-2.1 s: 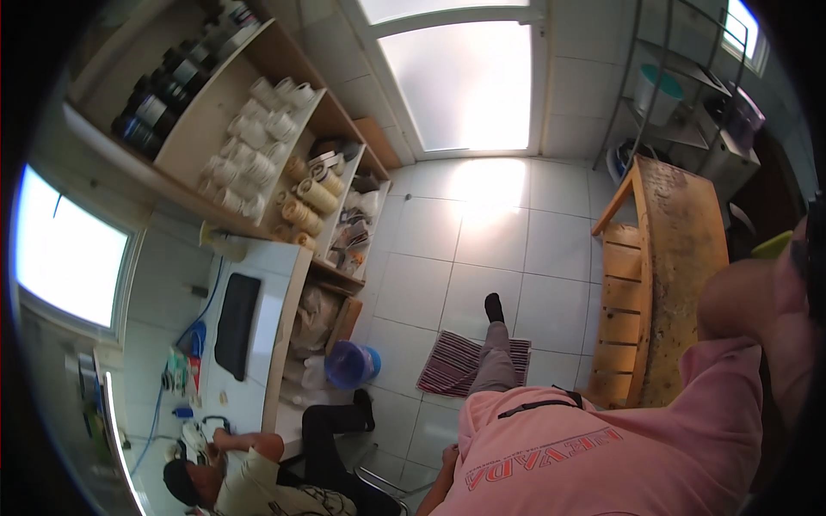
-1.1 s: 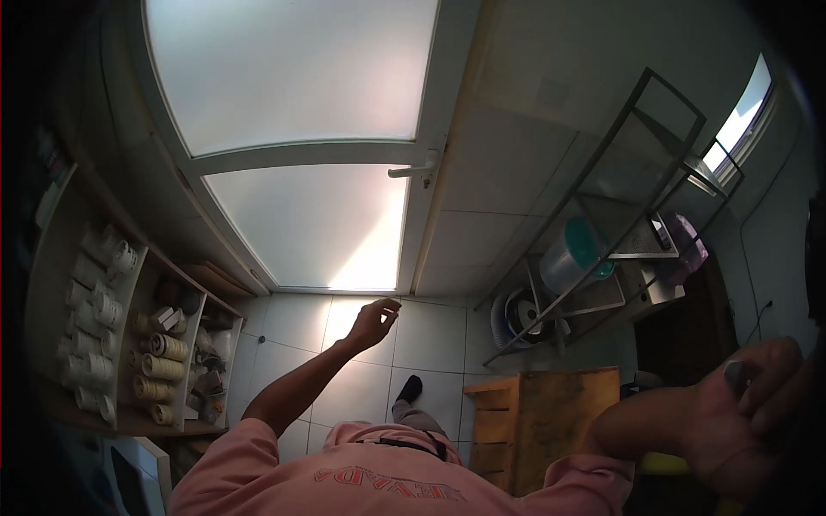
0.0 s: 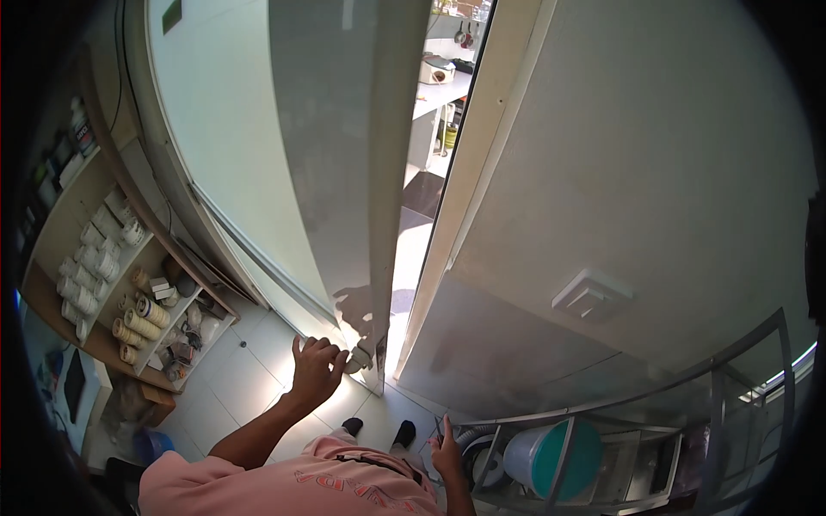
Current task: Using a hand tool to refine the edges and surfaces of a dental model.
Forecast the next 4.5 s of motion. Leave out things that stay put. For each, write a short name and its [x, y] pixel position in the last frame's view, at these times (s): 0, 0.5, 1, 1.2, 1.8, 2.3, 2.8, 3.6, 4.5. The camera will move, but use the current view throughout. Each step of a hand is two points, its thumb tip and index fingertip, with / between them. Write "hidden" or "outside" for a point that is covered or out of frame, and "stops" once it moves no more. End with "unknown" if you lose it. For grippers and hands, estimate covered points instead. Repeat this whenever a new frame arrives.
white door with frosted glass: [284, 232] [192, 326] [180, 342] [180, 342] [180, 342] [162, 377] [189, 395] [226, 270] [309, 155]
small metal knife: [438, 431] [417, 416] [343, 376] [336, 346] [373, 273] [380, 228] [421, 245] [415, 235] [427, 189]
left hand: [344, 356]/[340, 363] [278, 423]/[269, 412] [211, 427]/[202, 421] [178, 384]/[170, 379] [149, 329]/[143, 333] [225, 421]/[226, 435] [339, 489]/[350, 503] [373, 356]/[404, 380] [333, 156]/[323, 155]
right hand: [434, 438]/[448, 417] [416, 418]/[416, 414] [344, 379]/[346, 378] [341, 351]/[344, 352] [372, 276]/[378, 280] [381, 232]/[384, 234] [420, 247]/[424, 249] [418, 235]/[421, 237] [425, 189]/[428, 194]

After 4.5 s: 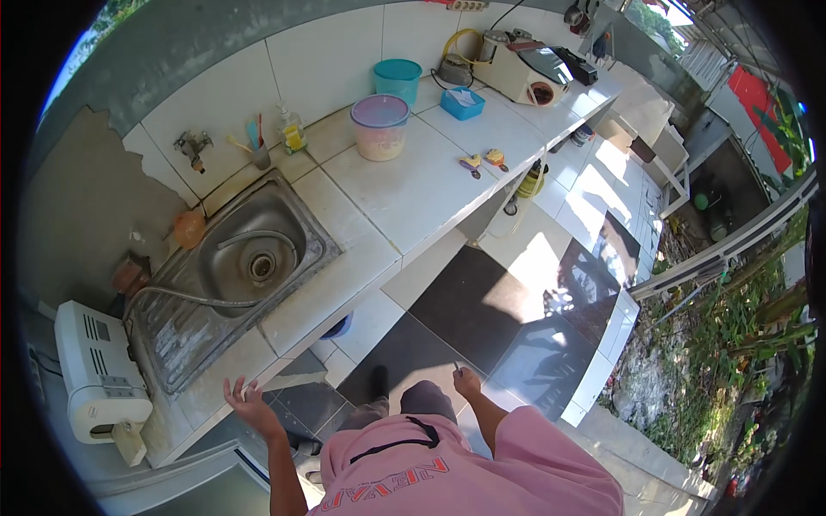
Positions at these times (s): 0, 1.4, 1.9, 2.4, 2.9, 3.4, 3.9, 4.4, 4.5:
small metal knife: [457, 368] hidden [476, 177] [583, 361] [570, 393] [575, 379] [582, 378] [589, 376] [597, 375]
yellow dental model in orange-purple impression tray: [496, 159] [474, 124] [501, 133] [617, 246] [642, 339] [621, 349] [604, 347] [617, 358] [619, 357]
horseshoe-shaped yellow dental model on tray: [471, 164] [462, 167] [491, 186] [588, 353] [572, 387] [576, 376] [574, 371] [592, 367] [592, 367]
left hand: [250, 406]/[232, 395] [458, 118]/[466, 132] [487, 133]/[485, 139] [608, 236]/[606, 247] [629, 336]/[621, 347] [616, 352]/[610, 356] [602, 348]/[595, 353] [617, 356]/[609, 367] [620, 353]/[613, 365]
right hand: [452, 372]/[456, 375] [453, 188]/[459, 166] [483, 200]/[486, 193] [582, 350]/[582, 357] [571, 380]/[565, 391] [573, 372]/[572, 380] [572, 365]/[575, 373] [588, 374]/[589, 378] [595, 372]/[597, 376]

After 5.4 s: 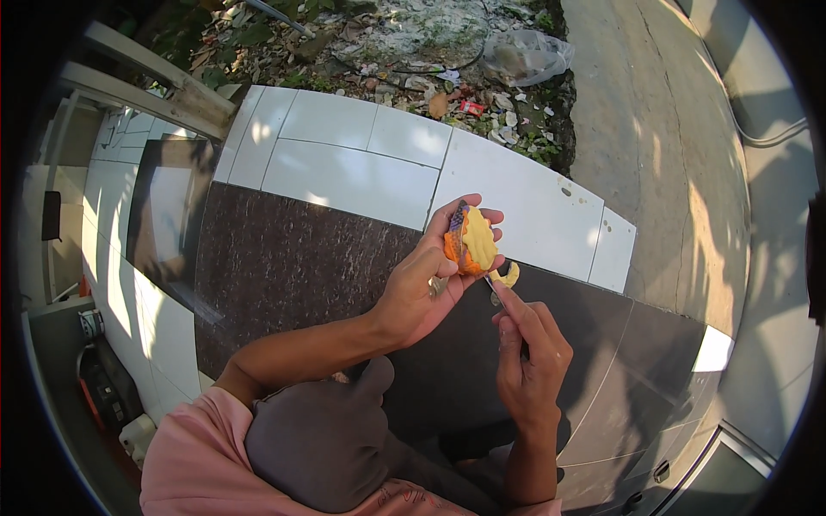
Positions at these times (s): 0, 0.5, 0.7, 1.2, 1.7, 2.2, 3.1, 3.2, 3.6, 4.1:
small metal knife: [492, 284] [470, 283] [462, 283] [456, 279] [468, 285] [464, 289] [468, 300] [470, 300] [506, 289] [491, 283]
yellow dental model in orange-purple impression tray: [470, 240] [460, 250] [458, 253] [453, 250] [460, 255] [455, 255] [464, 261] [465, 261] [477, 281] [448, 251]
left hand: [454, 266]/[477, 198] [440, 222]/[468, 212] [432, 205]/[476, 226] [428, 212]/[471, 227] [437, 211]/[477, 232] [438, 223]/[471, 240] [444, 227]/[480, 245] [443, 227]/[481, 241] [462, 235]/[499, 254] [429, 208]/[455, 222]
right hand: [509, 317]/[502, 285] [485, 309]/[477, 273] [480, 311]/[468, 275] [464, 305]/[462, 268] [471, 309]/[478, 273] [478, 313]/[470, 275] [465, 318]/[476, 281] [468, 319]/[481, 283] [473, 315]/[496, 261] [487, 305]/[490, 272]

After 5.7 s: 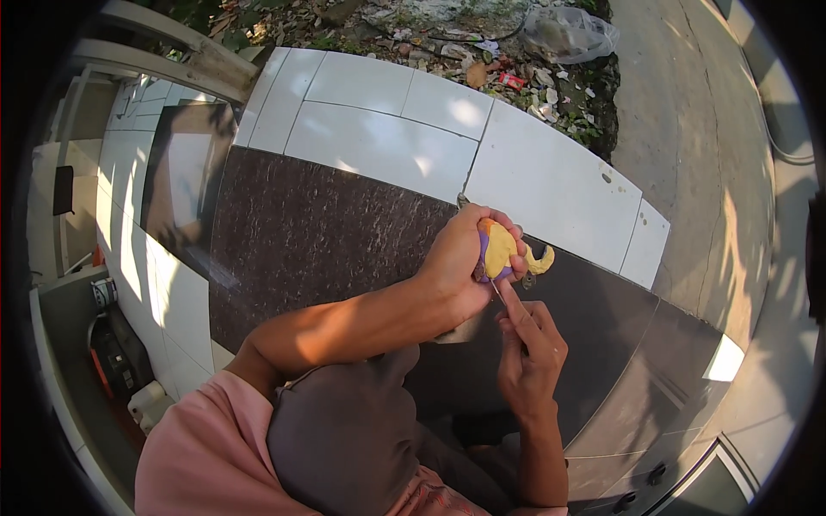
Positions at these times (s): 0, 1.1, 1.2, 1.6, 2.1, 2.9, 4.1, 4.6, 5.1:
small metal knife: [498, 292] [516, 278] [517, 279] [525, 274] [514, 263] [516, 268] [516, 274] [506, 267] [505, 271]
yellow dental model in orange-purple impression tray: [494, 249] [498, 241] [497, 240] [495, 229] [499, 223] [506, 222] [500, 233] [502, 229] [504, 238]
left hand: [491, 211]/[505, 224] [480, 200]/[508, 209] [479, 199]/[507, 209] [474, 189]/[504, 183] [467, 182]/[511, 180] [490, 197]/[513, 181] [481, 178]/[523, 203] [483, 177]/[518, 212] [492, 198]/[515, 230]
right hand: [505, 319]/[502, 283] [526, 311]/[523, 271] [521, 310]/[523, 270] [529, 309]/[531, 272] [527, 297]/[523, 258] [510, 292]/[525, 253] [532, 306]/[527, 267] [530, 303]/[519, 260] [526, 304]/[517, 262]

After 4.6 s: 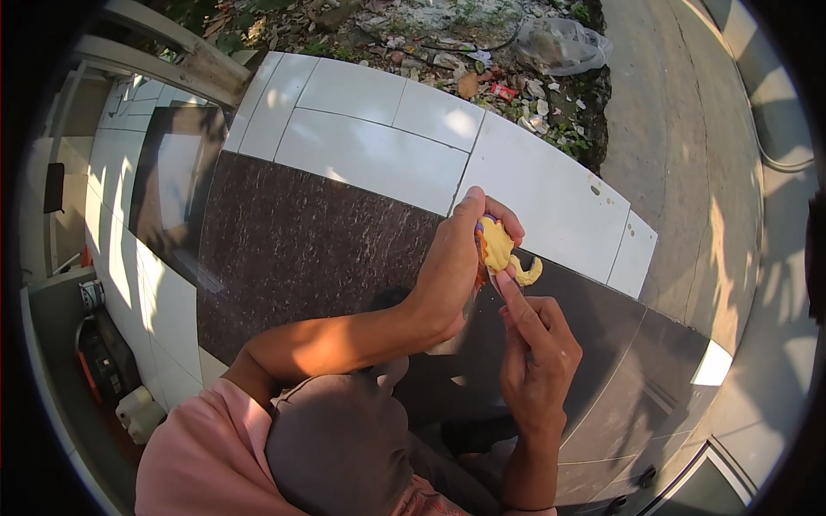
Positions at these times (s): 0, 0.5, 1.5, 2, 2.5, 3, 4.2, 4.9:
small metal knife: [497, 283] [495, 286] [497, 299] [501, 291] [504, 290] [508, 286] [556, 286] [531, 305]
yellow dental model in orange-purple impression tray: [493, 245] [494, 253] [492, 258] [495, 255] [495, 254] [495, 257] [498, 248] [505, 266]
left hand: [475, 193]/[509, 229] [483, 214]/[506, 245] [476, 221]/[505, 244] [478, 213]/[506, 237] [478, 221]/[505, 239] [476, 217]/[513, 245] [478, 205]/[519, 223] [496, 217]/[532, 232]
right hand: [519, 317]/[509, 276] [516, 318]/[507, 277] [499, 318]/[506, 286] [505, 317]/[508, 280] [502, 307]/[512, 271] [511, 312]/[516, 273] [539, 307]/[538, 277] [548, 326]/[543, 296]

